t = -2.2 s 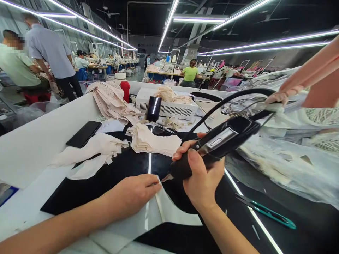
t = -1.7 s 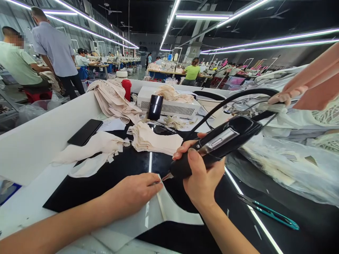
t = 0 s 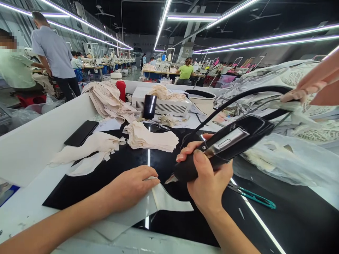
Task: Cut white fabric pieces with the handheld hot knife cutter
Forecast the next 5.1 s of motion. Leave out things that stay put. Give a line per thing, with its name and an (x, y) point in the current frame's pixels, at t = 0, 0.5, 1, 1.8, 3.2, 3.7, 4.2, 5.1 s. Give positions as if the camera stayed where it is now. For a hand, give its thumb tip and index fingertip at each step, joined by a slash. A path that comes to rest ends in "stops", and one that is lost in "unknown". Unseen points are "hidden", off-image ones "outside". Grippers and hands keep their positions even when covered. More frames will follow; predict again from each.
black handheld hot knife cutter: (221, 147) (208, 148) (215, 151) (245, 168) (212, 153) (230, 148) (252, 142) (252, 142)
white fabric piece: (143, 205) (145, 206) (143, 207) (144, 201) (142, 199) (157, 203) (162, 173) (152, 137)
left hand: (150, 182)/(158, 184) (152, 190)/(158, 195) (151, 192)/(159, 194) (158, 202)/(165, 208) (158, 203)/(168, 205) (161, 188)/(159, 190) (161, 141)/(164, 141) (141, 128)/(143, 122)
right hand: (192, 146)/(204, 138) (182, 149)/(196, 141) (188, 153)/(199, 145) (218, 172)/(230, 160) (187, 157)/(201, 149) unknown

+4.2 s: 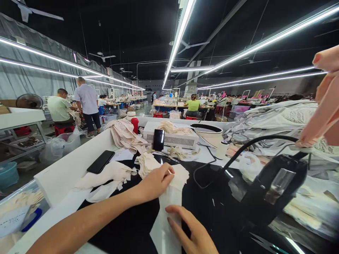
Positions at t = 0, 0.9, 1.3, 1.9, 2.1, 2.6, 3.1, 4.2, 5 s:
white fabric piece: (169, 208) (161, 170) (160, 171) (163, 172) stops
white fabric piece: hidden hidden hidden (115, 172) (115, 171) (122, 190) (140, 229) outside outside
left hand: (169, 174)/(172, 175) (151, 160)/(153, 154) (148, 160)/(147, 153) (114, 167)/(113, 162) (115, 165)/(114, 162) (128, 180)/(130, 186) (143, 201)/(147, 229) (159, 250)/outside unknown
right hand: (170, 208)/(165, 208) (172, 163)/(170, 161) (173, 167)/(168, 167) (158, 187)/(152, 188) (151, 192)/(146, 194) (137, 181)/(133, 192) (150, 198)/(148, 198) (168, 251)/(149, 231) outside

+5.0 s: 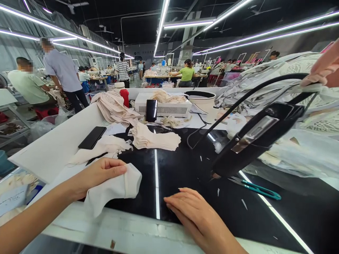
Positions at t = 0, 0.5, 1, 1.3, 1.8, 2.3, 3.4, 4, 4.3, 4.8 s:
black handheld hot knife cutter: (256, 138) (256, 138) (256, 138) (256, 138) (256, 138) (268, 140) (216, 159) (218, 160) (215, 159) (213, 159)
white fabric piece: (138, 208) (139, 203) (142, 183) (145, 176) (141, 173) (145, 181) stops
right hand: (171, 207)/(158, 201) (164, 205)/(143, 197) (165, 164)/(162, 167) (171, 163)/(164, 160) (190, 225)/(174, 220) (228, 166)/(262, 146) (205, 170)/(223, 146) (203, 169)/(221, 144) (202, 171)/(223, 147) (202, 171)/(224, 147)

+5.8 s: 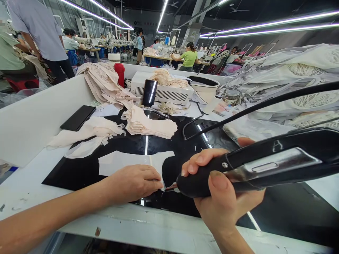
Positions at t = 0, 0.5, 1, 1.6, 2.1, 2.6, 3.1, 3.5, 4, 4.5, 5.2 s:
black handheld hot knife cutter: (262, 164) (263, 157) (257, 157) (258, 156) (250, 155) (270, 142) (257, 142) (253, 141) (259, 141) (259, 143) (262, 150)
white fabric piece: (138, 166) (137, 165) (137, 165) (137, 165) (137, 165) (136, 172) (134, 176) stops
left hand: (160, 188)/(161, 190) (160, 188)/(162, 189) (159, 188)/(163, 190) (159, 188)/(163, 190) (159, 189)/(162, 190) (159, 196)/(161, 198) (172, 179)/(174, 177) (169, 179)/(173, 175) (169, 180)/(172, 175) (170, 180)/(173, 174) (164, 178)/(168, 178)
right hand: (207, 164)/(241, 139) (211, 157)/(241, 135) (205, 157)/(236, 137) (205, 158)/(234, 136) (202, 155)/(231, 135) (222, 138)/(244, 139) (216, 136)/(244, 137) (210, 137)/(239, 137) (216, 136)/(243, 137) (217, 137)/(240, 140) (216, 145)/(240, 147)

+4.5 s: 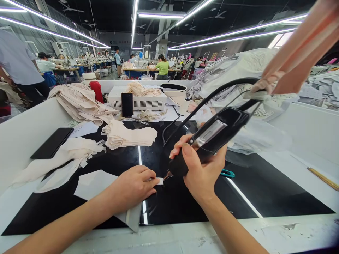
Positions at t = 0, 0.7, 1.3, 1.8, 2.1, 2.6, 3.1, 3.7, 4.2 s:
black handheld hot knife cutter: (208, 140) (209, 146) (213, 141) (193, 137) (204, 135) (204, 138) (209, 141) (212, 149) (215, 156)
left hand: (156, 188)/(158, 182) (149, 188)/(153, 187) (148, 188)/(149, 188) (149, 188)/(149, 188) (148, 187)/(149, 188) (148, 189)/(151, 187) (148, 188)/(151, 187) (133, 187)/(148, 180) (128, 194)/(145, 191)
right hand: (178, 140)/(197, 139) (177, 148)/(196, 146) (180, 144)/(199, 140) (165, 140)/(183, 136) (173, 139)/(193, 132) (174, 142)/(195, 128) (174, 145)/(197, 128) (175, 152)/(199, 144) (172, 158)/(202, 151)

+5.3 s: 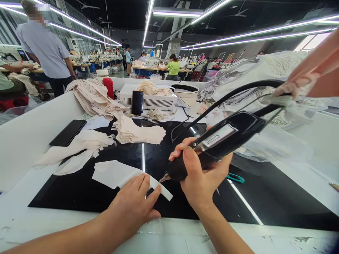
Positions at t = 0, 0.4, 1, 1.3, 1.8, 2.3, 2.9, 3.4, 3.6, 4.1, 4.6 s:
black handheld hot knife cutter: (216, 143) (201, 141) (198, 143) (203, 147) (198, 140) (193, 138) (203, 132) (217, 151) (216, 149) (212, 152) (213, 152)
white fabric piece: (130, 179) (130, 178) (132, 179) (132, 179) (132, 177) (132, 177) (132, 178) (128, 193) (128, 192) (125, 192) (123, 191)
left hand: (160, 215)/(157, 187) (160, 216)/(158, 187) (149, 210)/(154, 191) (146, 215)/(150, 192) (148, 219)/(150, 192) (149, 219)/(150, 191) (117, 184)/(136, 183) (131, 187)/(135, 194) (126, 186)/(136, 192) (152, 196)/(155, 200) (149, 193)/(155, 190)
right hand: (180, 143)/(203, 142) (171, 142)/(191, 140) (166, 145)/(190, 143) (165, 150)/(193, 145) (163, 143)/(187, 138) (161, 141)/(183, 135) (170, 133)/(191, 133) (180, 152)/(202, 148) (178, 150)/(201, 148) (174, 151)/(200, 149) (174, 153)/(201, 149)

